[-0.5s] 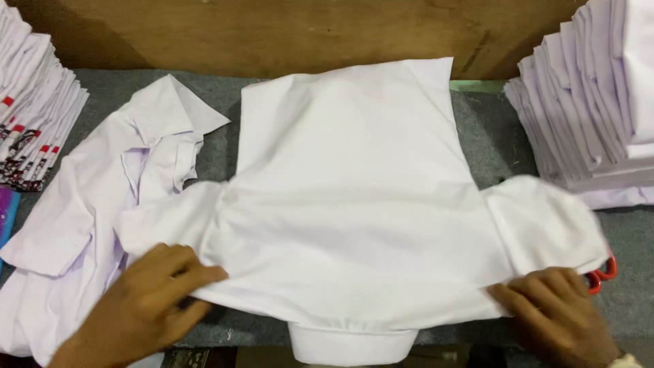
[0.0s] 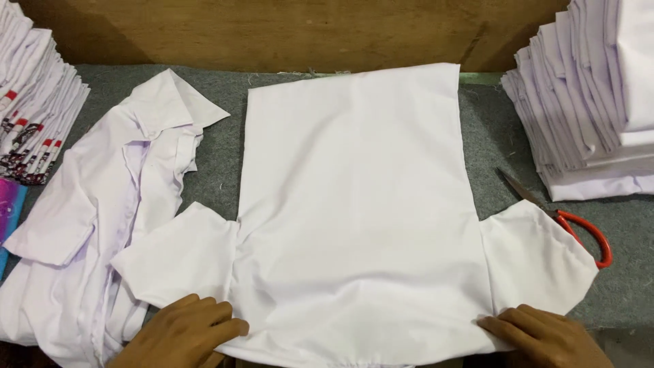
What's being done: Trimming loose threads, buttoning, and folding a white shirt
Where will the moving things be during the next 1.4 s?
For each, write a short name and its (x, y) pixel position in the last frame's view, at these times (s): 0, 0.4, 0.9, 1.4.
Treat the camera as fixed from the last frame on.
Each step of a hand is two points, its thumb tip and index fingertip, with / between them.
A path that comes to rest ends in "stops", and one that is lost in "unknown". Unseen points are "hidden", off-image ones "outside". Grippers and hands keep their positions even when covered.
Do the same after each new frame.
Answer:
left hand: (219, 356)/(241, 333) (222, 358)/(224, 347) (220, 265)/(223, 235) (276, 85)/(267, 64)
right hand: (503, 346)/(483, 319) (510, 364)/(484, 332) (496, 336)/(479, 296) (450, 81)/(467, 83)

